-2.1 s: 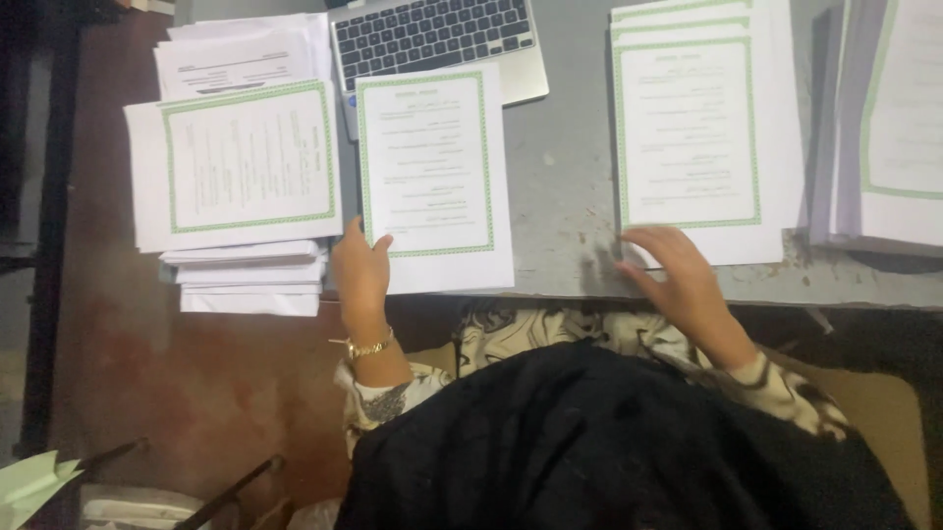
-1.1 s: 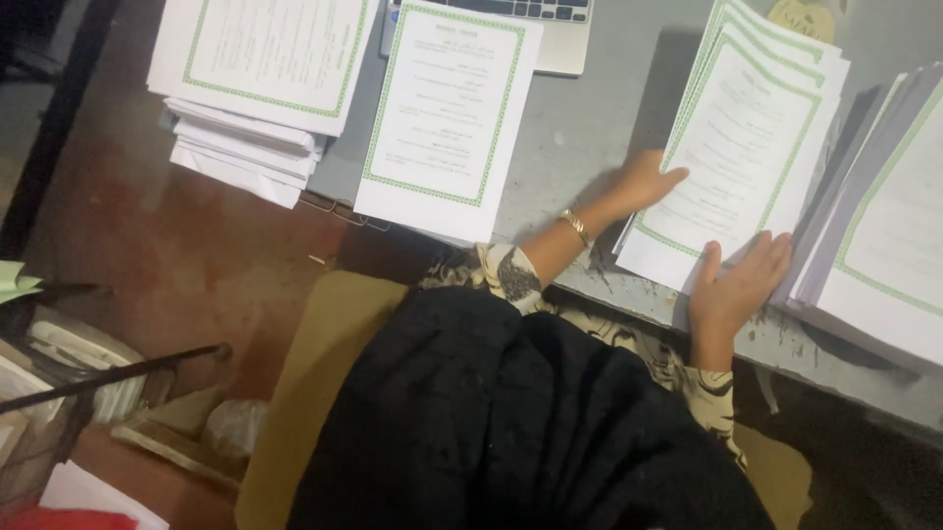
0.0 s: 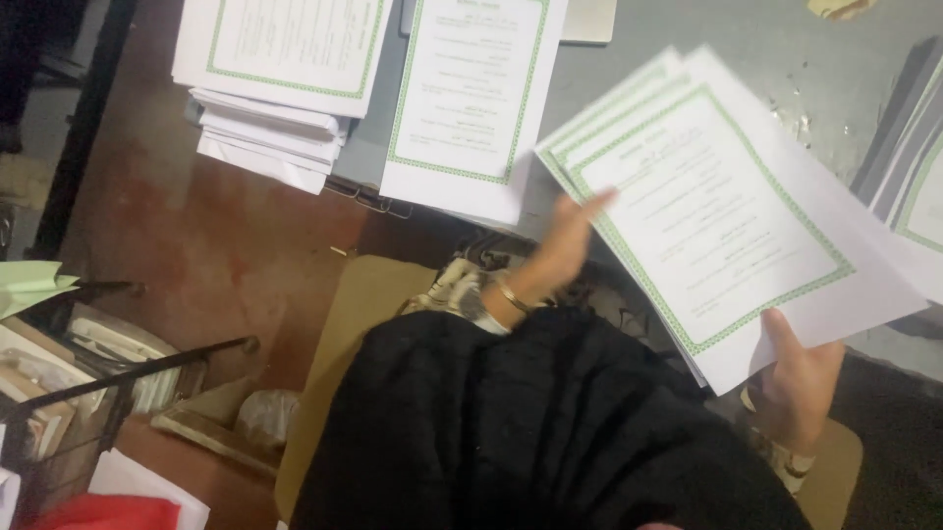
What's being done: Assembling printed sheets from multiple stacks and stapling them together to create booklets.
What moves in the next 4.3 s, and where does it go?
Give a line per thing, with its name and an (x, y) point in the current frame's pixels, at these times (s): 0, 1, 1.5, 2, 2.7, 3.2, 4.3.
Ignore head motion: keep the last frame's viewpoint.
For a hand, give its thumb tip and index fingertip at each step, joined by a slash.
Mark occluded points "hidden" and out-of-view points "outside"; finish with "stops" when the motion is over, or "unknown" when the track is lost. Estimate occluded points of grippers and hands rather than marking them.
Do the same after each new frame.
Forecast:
bundle of green-bordered booklets: (719, 224) (707, 262) (704, 256) (669, 234) (693, 208) (709, 153) (652, 203)
left hand: (616, 196)/(620, 177) (575, 218)/(587, 194) (565, 197)/(571, 201) (570, 213)/(555, 205) (559, 234)/(560, 211) (604, 252)/(603, 230) (585, 206)/(574, 187)
right hand: (772, 311)/(804, 285) (773, 274)/(804, 258) (767, 276)/(797, 272) (720, 279)/(744, 269) (736, 286)/(760, 261) (671, 252)/(684, 227) (733, 280)/(739, 250)

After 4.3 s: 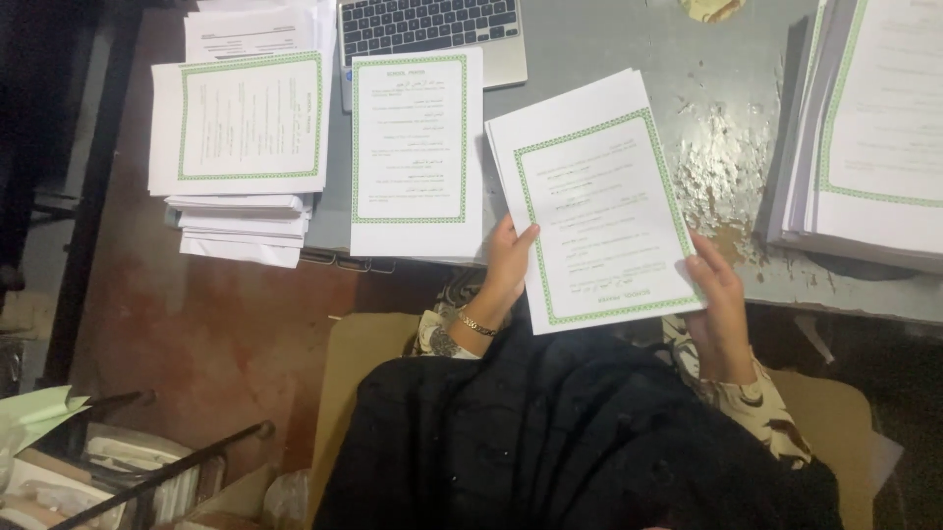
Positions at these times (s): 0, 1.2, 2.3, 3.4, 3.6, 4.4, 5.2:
bundle of green-bordered booklets: (597, 206) outside (826, 151) hidden hidden hidden hidden
green-bordered folded booklet: (417, 153) (417, 153) (420, 151) (449, 179) (450, 177) (441, 164) (439, 165)
stack of green-bordered folded sheets: (417, 153) (417, 153) (420, 151) (449, 179) (450, 177) (441, 164) (440, 166)
left hand: (540, 222)/(528, 207) (587, 214)/(596, 209) (392, 179)/(380, 163) (412, 187)/(398, 175) (406, 186)/(396, 170) (397, 178)/(392, 163) (398, 180)/(392, 164)
right hand: (686, 260)/(686, 231) outside (748, 201)/(781, 171) (490, 233)/(485, 207) (412, 359)/(435, 350) (446, 112)/(470, 35) (475, 74)/(474, 71)

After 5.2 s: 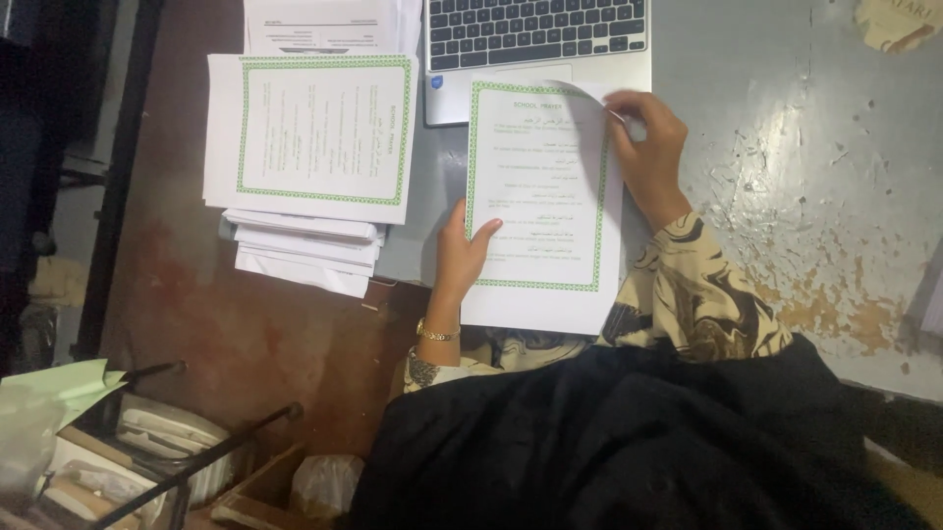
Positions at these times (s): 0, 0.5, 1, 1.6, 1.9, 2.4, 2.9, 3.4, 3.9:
green-bordered folded booklet: (541, 203) (541, 196) (560, 211) (472, 226) (451, 211) (448, 207) (482, 217) (495, 217) (499, 215)
left hand: (497, 221)/(487, 199) (499, 215)/(464, 182) (526, 342)/(488, 272) (494, 316)/(466, 289) (438, 308)/(448, 308) (422, 308)/(407, 294) (438, 308)/(423, 287) (434, 304)/(423, 291) (439, 308)/(438, 297)
right hand: (607, 109)/(609, 107) (566, 273)/(565, 232) (587, 275)/(590, 216) (464, 352)/(441, 295) (537, 299)/(523, 279) (544, 309)/(547, 277) (493, 336)/(483, 309) (509, 333)/(495, 296) (508, 332)/(500, 295)

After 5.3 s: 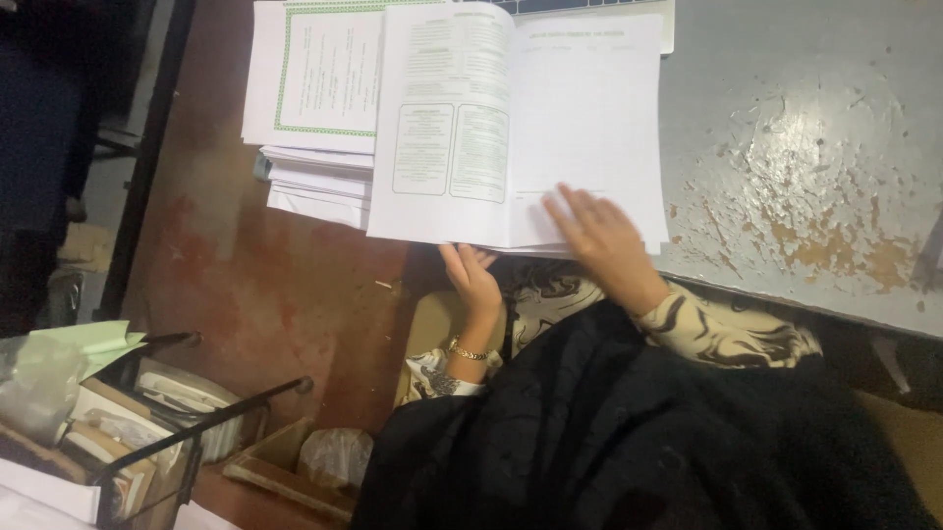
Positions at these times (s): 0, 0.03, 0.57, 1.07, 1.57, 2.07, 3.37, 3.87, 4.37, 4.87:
green-bordered folded booklet: (513, 130) (515, 129) (517, 146) (528, 140) (544, 126) (532, 164) (624, 184) (764, 145) (846, 157) (847, 162)
left hand: (461, 245)/(441, 229) (460, 245)/(440, 230) (435, 246)/(414, 243) (428, 247)/(427, 248) (459, 232)/(436, 227) (436, 254)/(459, 244) (538, 254)/(502, 211) (556, 274)/(552, 241) (540, 259)/(543, 239) (542, 260)/(541, 241)
right hand: (570, 222)/(544, 202) (578, 216)/(554, 196) (643, 184)/(640, 182) (813, 17)/(820, 34) unknown

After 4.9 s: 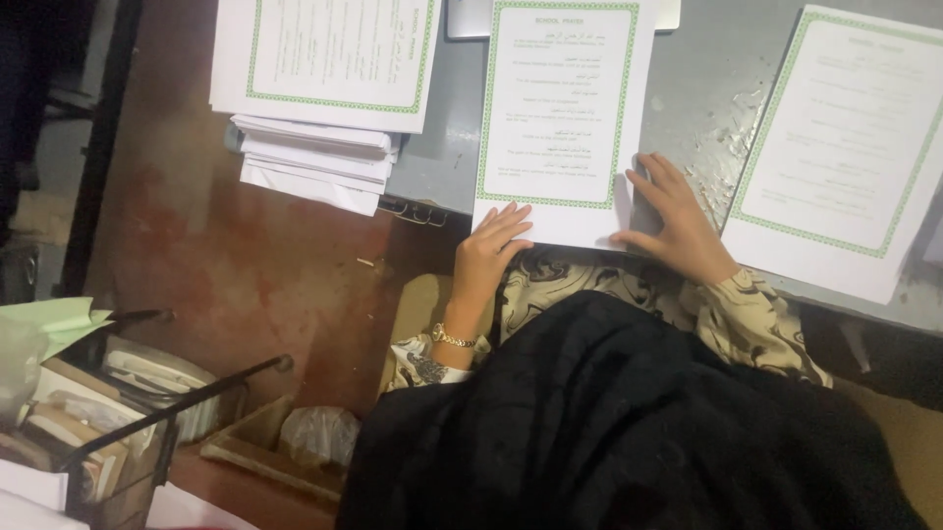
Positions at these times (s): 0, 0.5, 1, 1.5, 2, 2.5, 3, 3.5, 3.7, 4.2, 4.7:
left hand: (536, 244)/(535, 224) (531, 239)/(534, 218) (530, 237)/(532, 217) (530, 238)/(533, 216) (528, 239)/(531, 218) (521, 239)/(514, 199) (491, 238)/(493, 226) (491, 236)/(491, 231) (491, 235)/(489, 230) (483, 224)/(484, 222) (493, 233)/(487, 193)
right hand: (609, 236)/(626, 169) (629, 41)/outside (599, 47)/outside (623, 33)/outside (647, 19)/outside (597, 141)/(604, 113) (593, 137)/(604, 97) (584, 136)/(594, 103) (589, 136)/(593, 108) (602, 126)/(589, 106) (573, 169)/(569, 138)

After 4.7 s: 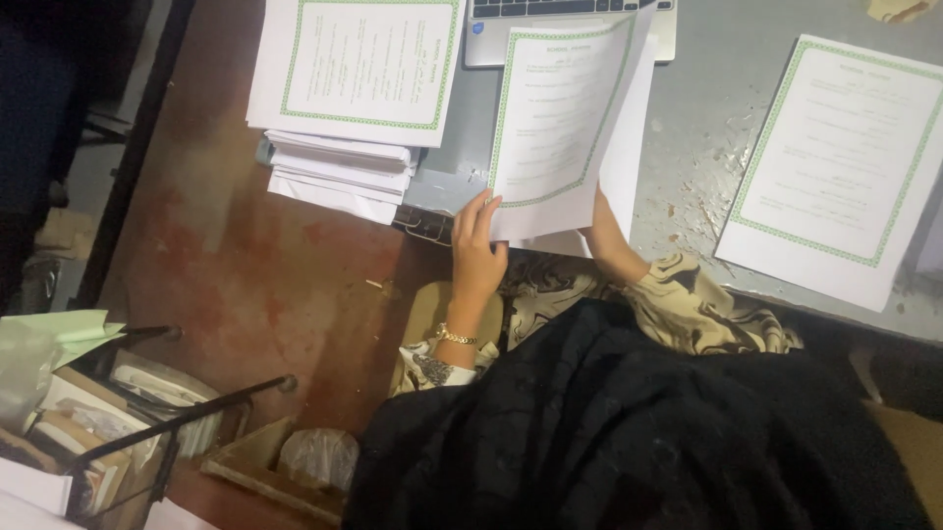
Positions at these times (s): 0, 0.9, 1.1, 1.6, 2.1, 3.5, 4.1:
green-bordered folded booklet: (566, 130) (508, 137) (517, 130) (540, 132) (562, 133) (531, 129) (518, 146)
left hand: (504, 239)/(499, 199) (467, 236)/(471, 229) (491, 232)/(487, 227) (515, 225)/(509, 223) (512, 226)/(506, 235) (461, 214)/(468, 227) (451, 222)/(458, 235)
right hand: (580, 173)/(576, 149) (513, 259)/(523, 189) (516, 247)/(514, 204) (525, 244)/(533, 198) (547, 222)/(551, 228) (787, 36)/(788, 47) (641, 217)/(630, 206)

